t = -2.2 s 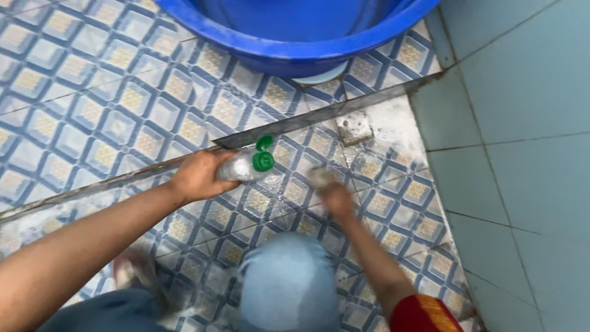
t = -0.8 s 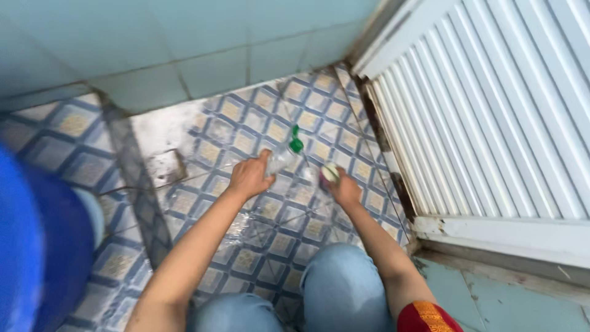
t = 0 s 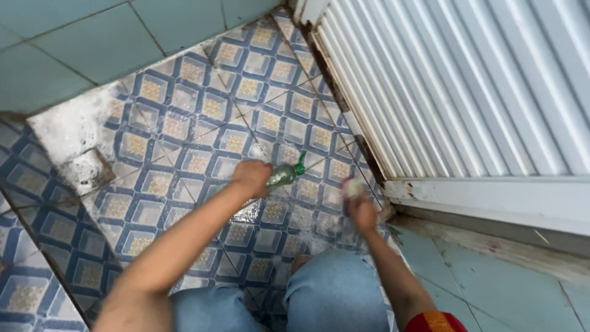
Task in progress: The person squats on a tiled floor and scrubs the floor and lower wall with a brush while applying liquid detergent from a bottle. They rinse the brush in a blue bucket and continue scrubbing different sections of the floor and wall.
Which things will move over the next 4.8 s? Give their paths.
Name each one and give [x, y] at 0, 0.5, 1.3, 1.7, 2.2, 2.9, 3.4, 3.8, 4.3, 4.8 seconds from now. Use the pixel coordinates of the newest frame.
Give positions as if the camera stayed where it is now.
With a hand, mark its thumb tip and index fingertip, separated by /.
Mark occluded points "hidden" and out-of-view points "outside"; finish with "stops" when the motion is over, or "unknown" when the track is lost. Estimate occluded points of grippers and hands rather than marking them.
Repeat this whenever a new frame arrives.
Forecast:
clear detergent bottle with green cap: [280, 175] [197, 155] [161, 156] [141, 169] [133, 180] [157, 161] [172, 182] [167, 172] [146, 144] [130, 141]
scrub brush with pink bristles: [352, 189] [324, 138] [230, 176] [278, 116] [286, 106] [227, 170] [250, 154] [273, 131] [266, 108] [265, 76]
left hand: [261, 188]/[264, 172] [206, 161]/[193, 148] [173, 162]/[157, 155] [154, 172]/[137, 165] [148, 183]/[128, 172] [164, 165]/[150, 155] [184, 188]/[164, 174] [179, 178]/[155, 167] [153, 165]/[136, 147] [141, 158]/[119, 142]
right hand: [345, 192]/[355, 180] [323, 146]/[321, 146] [245, 173]/[243, 163] [269, 130]/[274, 129] [271, 122]/[281, 111] [235, 176]/[236, 163] [255, 165]/[256, 143] [274, 139]/[280, 121] [260, 117]/[263, 119] [252, 87]/[260, 78]

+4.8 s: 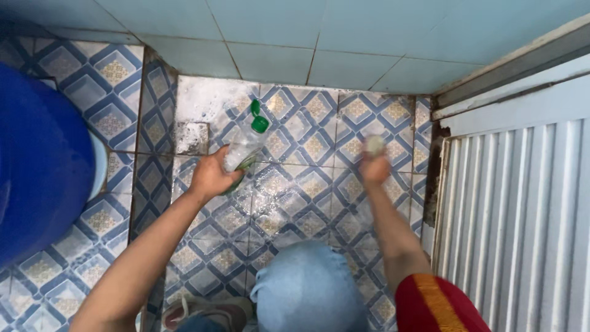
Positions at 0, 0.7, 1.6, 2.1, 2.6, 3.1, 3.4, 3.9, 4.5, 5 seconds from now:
clear detergent bottle with green cap: [242, 152] [232, 154] [270, 143] [220, 120] [216, 121] [224, 128] [230, 126] [242, 131] [225, 126] [202, 132]
scrub brush with pink bristles: [373, 147] [365, 122] [352, 157] [276, 126] [313, 106] [405, 107] [329, 109] [383, 107] [336, 102] [386, 114]
left hand: [241, 171]/[233, 147] [232, 173]/[221, 152] [254, 160]/[252, 144] [226, 138]/[213, 121] [222, 140]/[209, 122] [228, 146]/[217, 127] [234, 144]/[223, 125] [247, 142]/[238, 125] [233, 139]/[220, 124] [212, 150]/[196, 132]
right hand: [356, 149]/[367, 144] [353, 128]/[351, 126] [352, 162]/[358, 161] [291, 128]/[297, 119] [314, 116]/[323, 104] [400, 106]/[400, 108] [335, 116]/[344, 106] [375, 106]/[382, 100] [328, 110]/[337, 100] [367, 117]/[371, 113]

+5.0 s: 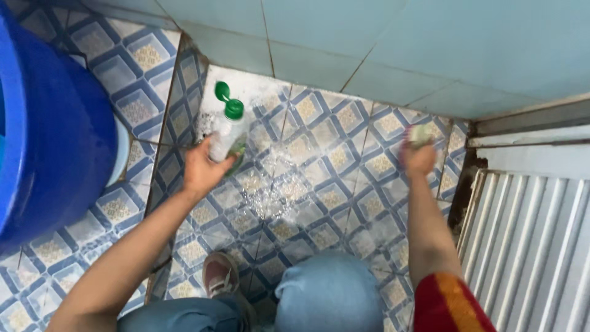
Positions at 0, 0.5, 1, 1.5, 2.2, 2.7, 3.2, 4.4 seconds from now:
clear detergent bottle with green cap: [229, 136] [228, 136] [204, 142] [184, 155] [182, 153] [187, 161] [236, 168] [225, 173]
scrub brush with pink bristles: [418, 137] [334, 142] [260, 162] [279, 193] [230, 164] [273, 126] [406, 144] [329, 102]
left hand: [236, 156]/[222, 135] [236, 155]/[222, 134] [214, 161]/[196, 142] [192, 172]/[172, 150] [190, 178]/[173, 157] [192, 180]/[177, 157] [226, 183]/[226, 156] [223, 183]/[220, 155]
right hand: [396, 137]/[401, 133] [337, 156]/[340, 152] [273, 157]/[275, 149] [288, 197]/[279, 182] [242, 175]/[231, 160] [273, 134]/[273, 126] [386, 138]/[405, 135] [314, 102]/[324, 100]

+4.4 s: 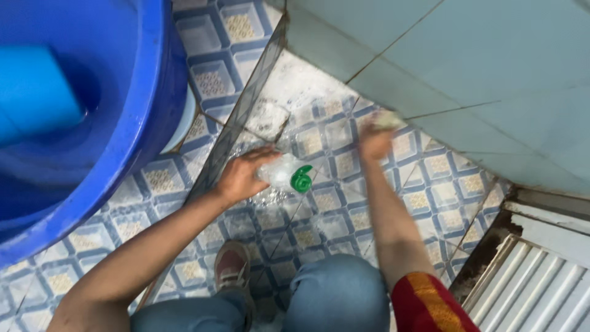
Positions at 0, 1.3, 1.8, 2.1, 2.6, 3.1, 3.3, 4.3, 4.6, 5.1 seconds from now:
clear detergent bottle with green cap: [279, 172] [346, 173] [321, 162] [322, 161] [307, 129] [328, 141] [309, 130] [337, 147] [320, 146] [358, 168]
scrub brush with pink bristles: [384, 123] [441, 243] [427, 220] [429, 222] [336, 183] [305, 188] [420, 167] [306, 180] [455, 188] [414, 182]
left hand: [273, 181]/[281, 153] [325, 191]/[330, 162] [301, 165]/[307, 152] [305, 172]/[309, 152] [307, 154]/[306, 137] [321, 169]/[317, 143] [301, 160]/[291, 131] [323, 171]/[316, 141] [310, 171]/[300, 142] [343, 186]/[341, 155]
right hand: [370, 118]/[380, 118] [431, 240]/[450, 239] [419, 224]/[442, 217] [424, 226]/[448, 219] [355, 193]/[357, 182] [321, 190]/[317, 176] [400, 171]/[411, 169] [327, 179]/[327, 171] [434, 180]/[441, 179] [397, 185]/[400, 183]

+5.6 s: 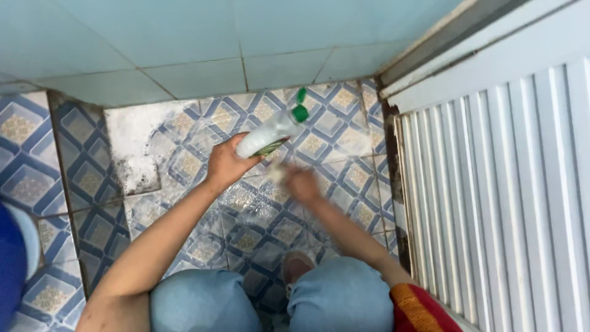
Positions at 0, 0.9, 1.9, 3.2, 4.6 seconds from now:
clear detergent bottle with green cap: [267, 137] [206, 133] [124, 181] [177, 156] [181, 153]
scrub brush with pink bristles: [279, 172] [271, 150] [226, 130] [330, 129] [258, 185]
left hand: [263, 158]/[251, 135] [214, 153]/[193, 137] [139, 204]/[116, 192] [188, 173]/[171, 162] [192, 172]/[177, 162]
right hand: [296, 173]/[294, 164] [281, 167]/[274, 153] [227, 149]/[228, 131] [303, 148]/[308, 143] [268, 196]/[267, 194]

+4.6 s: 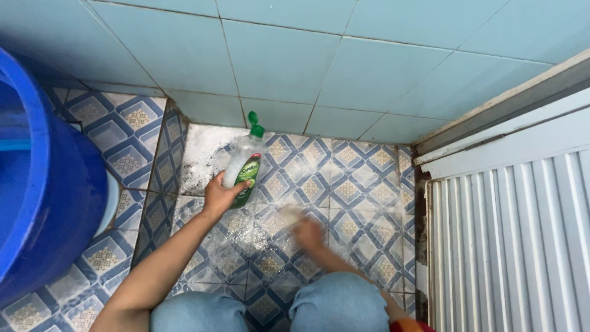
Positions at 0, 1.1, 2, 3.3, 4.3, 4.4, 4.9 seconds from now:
clear detergent bottle with green cap: [243, 169] [262, 174] [342, 184] [332, 169] [296, 153] [278, 153] [241, 186]
scrub brush with pink bristles: [291, 217] [372, 164] outside [400, 225] [277, 212] [272, 212] [286, 229]
left hand: [249, 186]/[237, 176] [261, 189]/[251, 170] [333, 198]/[334, 176] [329, 184]/[324, 164] [293, 169]/[285, 149] [277, 171]/[267, 150] [248, 196]/[234, 187]
right hand: [298, 229]/[298, 227] [372, 163]/[372, 163] outside [397, 232]/[413, 227] [281, 213]/[276, 206] [276, 212]/[272, 209] [296, 232]/[291, 223]

